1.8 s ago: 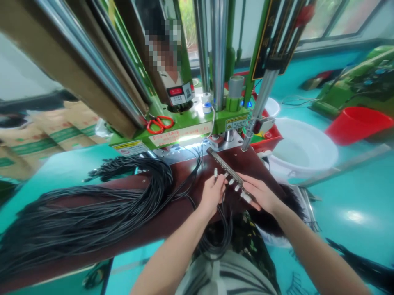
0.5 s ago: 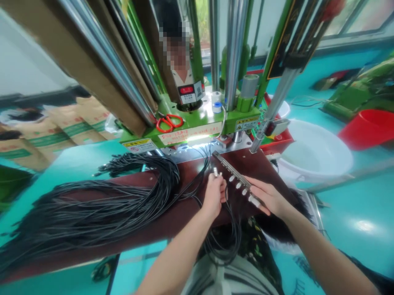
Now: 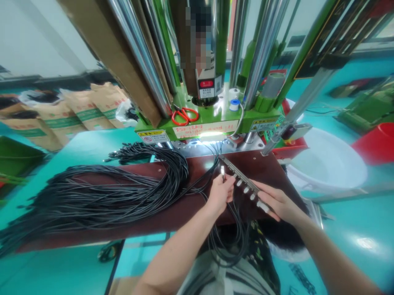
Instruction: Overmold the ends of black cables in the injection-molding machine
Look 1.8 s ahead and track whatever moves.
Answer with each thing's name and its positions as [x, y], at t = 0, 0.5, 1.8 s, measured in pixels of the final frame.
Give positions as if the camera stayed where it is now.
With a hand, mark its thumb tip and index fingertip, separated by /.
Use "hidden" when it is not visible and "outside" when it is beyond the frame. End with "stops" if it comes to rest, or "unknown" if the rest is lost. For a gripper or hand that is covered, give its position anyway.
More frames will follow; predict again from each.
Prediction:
left hand: [237, 175]/[229, 181] [224, 170]/[226, 177] [229, 173]/[226, 185]

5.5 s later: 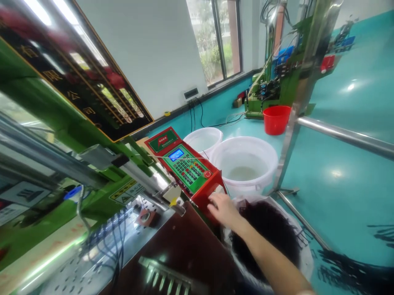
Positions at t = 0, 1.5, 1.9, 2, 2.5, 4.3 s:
small bunch of black cables: [116, 266] [116, 266] [118, 279] [115, 280] [114, 285] [106, 280]
right hand: [211, 206]/[211, 203] [131, 243]/[127, 243] unknown

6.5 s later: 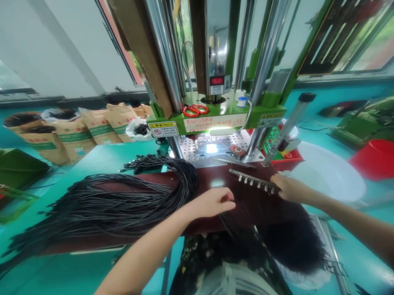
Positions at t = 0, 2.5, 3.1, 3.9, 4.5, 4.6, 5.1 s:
metal connector fixture bar: [254, 179] [219, 146] [220, 143] [218, 140] [215, 139] [215, 139] hidden
small bunch of black cables: [235, 229] [230, 166] [230, 164] stops
right hand: [280, 190]/[273, 189] [229, 141]/[229, 144] [225, 141]/[224, 140] [221, 139]/[220, 141] [218, 142]/[218, 144] [217, 142]/[218, 143] [218, 145]/[216, 142]

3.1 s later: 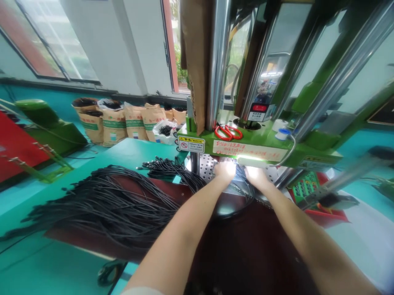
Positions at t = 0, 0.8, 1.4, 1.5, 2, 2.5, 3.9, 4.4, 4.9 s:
metal connector fixture bar: [241, 168] [239, 164] [236, 162] [236, 162] hidden hidden hidden [236, 165] [236, 165]
left hand: [232, 166]/[228, 164] [233, 165]/[232, 163] [234, 168]/[233, 169] [234, 168]/[234, 169] [239, 169]/[237, 162] [237, 169]/[235, 161] unknown
right hand: [247, 168]/[245, 166] [244, 165]/[241, 167] [239, 167]/[238, 169] stops

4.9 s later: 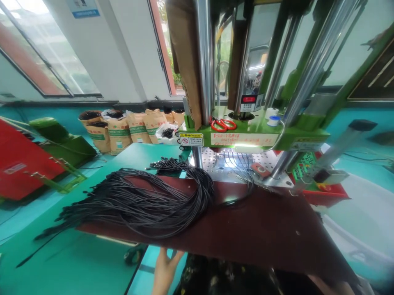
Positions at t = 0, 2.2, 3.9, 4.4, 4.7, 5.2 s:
left hand: [181, 245]/[173, 237] [107, 216]/[97, 219] unknown
right hand: [311, 262]/[312, 241] [179, 247]/[171, 229] [158, 242]/[143, 245] [155, 248]/[146, 243] [154, 252]/[148, 242] [155, 252]/[150, 242]

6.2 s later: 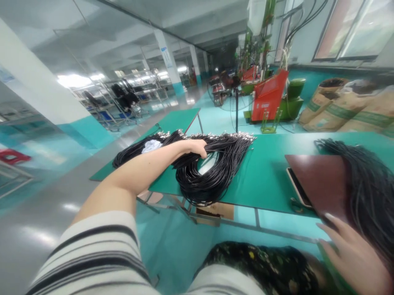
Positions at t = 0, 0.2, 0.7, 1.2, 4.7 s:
thick bundle of black cables with metal plugs: [209, 147] [210, 143] [215, 189] [236, 198] [361, 266]
left hand: [203, 158]/[206, 155] [203, 151]/[205, 148] [194, 194]/[207, 187] [201, 200]/[211, 198] [315, 131]/[318, 134]
right hand: [322, 237]/[319, 224] [309, 219]/[304, 207] [238, 155]/[232, 159] [259, 155]/[258, 146] unknown

